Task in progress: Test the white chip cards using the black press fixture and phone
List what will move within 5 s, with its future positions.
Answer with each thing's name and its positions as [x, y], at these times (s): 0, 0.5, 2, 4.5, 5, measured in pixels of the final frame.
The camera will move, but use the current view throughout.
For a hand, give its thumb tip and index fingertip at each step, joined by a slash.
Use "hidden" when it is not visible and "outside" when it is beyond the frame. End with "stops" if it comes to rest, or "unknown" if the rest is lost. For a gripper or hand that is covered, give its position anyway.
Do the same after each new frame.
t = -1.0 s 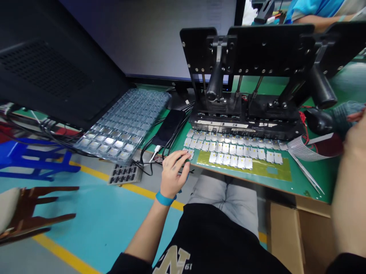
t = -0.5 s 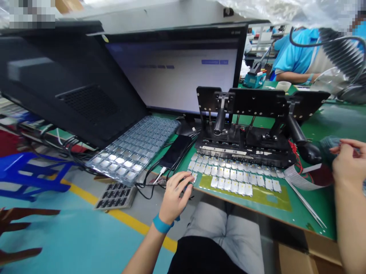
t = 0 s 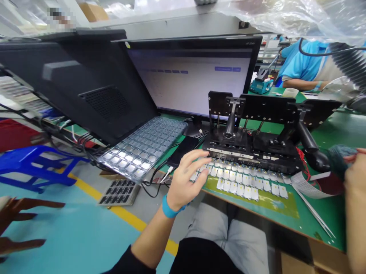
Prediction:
left hand: [204, 168]/[211, 160] [237, 131]/[246, 135] [241, 130]/[236, 132] [190, 151]/[184, 136] [190, 151]/[184, 136]

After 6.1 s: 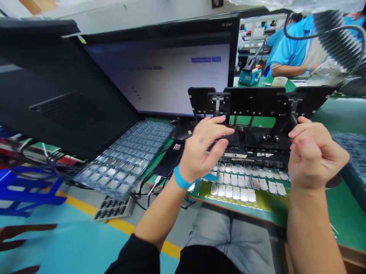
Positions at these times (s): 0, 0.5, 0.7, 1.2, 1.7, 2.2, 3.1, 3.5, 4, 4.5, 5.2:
left hand: [220, 139]/[229, 135] [228, 134]/[234, 142] [232, 135]/[235, 140] [227, 139]/[228, 143] [226, 140]/[226, 143] [224, 139]/[224, 142] [223, 139]/[223, 143] [225, 141]/[224, 145] [224, 141]/[225, 147] [229, 143]/[224, 147] [228, 146]/[224, 151]

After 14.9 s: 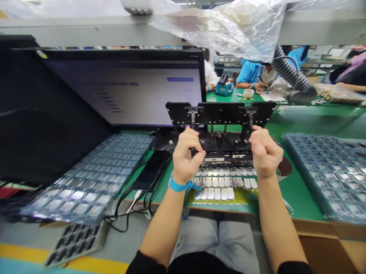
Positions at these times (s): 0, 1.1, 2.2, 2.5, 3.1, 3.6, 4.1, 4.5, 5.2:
left hand: [205, 150]/[201, 152] [205, 149]/[201, 152] [164, 165]/[159, 156] [164, 165]/[156, 154] [164, 166]/[154, 153] [192, 157]/[189, 133] [198, 145]/[206, 143] [198, 147]/[208, 144] [193, 147]/[205, 153]

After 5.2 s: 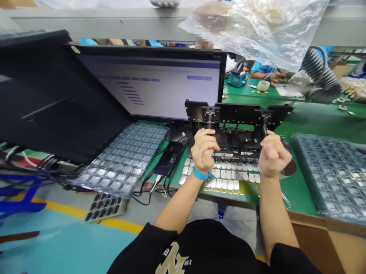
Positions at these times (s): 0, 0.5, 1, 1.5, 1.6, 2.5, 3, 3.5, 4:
left hand: [209, 146]/[218, 151] [208, 146]/[216, 152] [208, 147]/[216, 153] [209, 148]/[217, 154] [210, 148]/[218, 154] [212, 144]/[221, 142] [211, 144]/[221, 140] [208, 146]/[220, 142] [209, 145]/[220, 144]

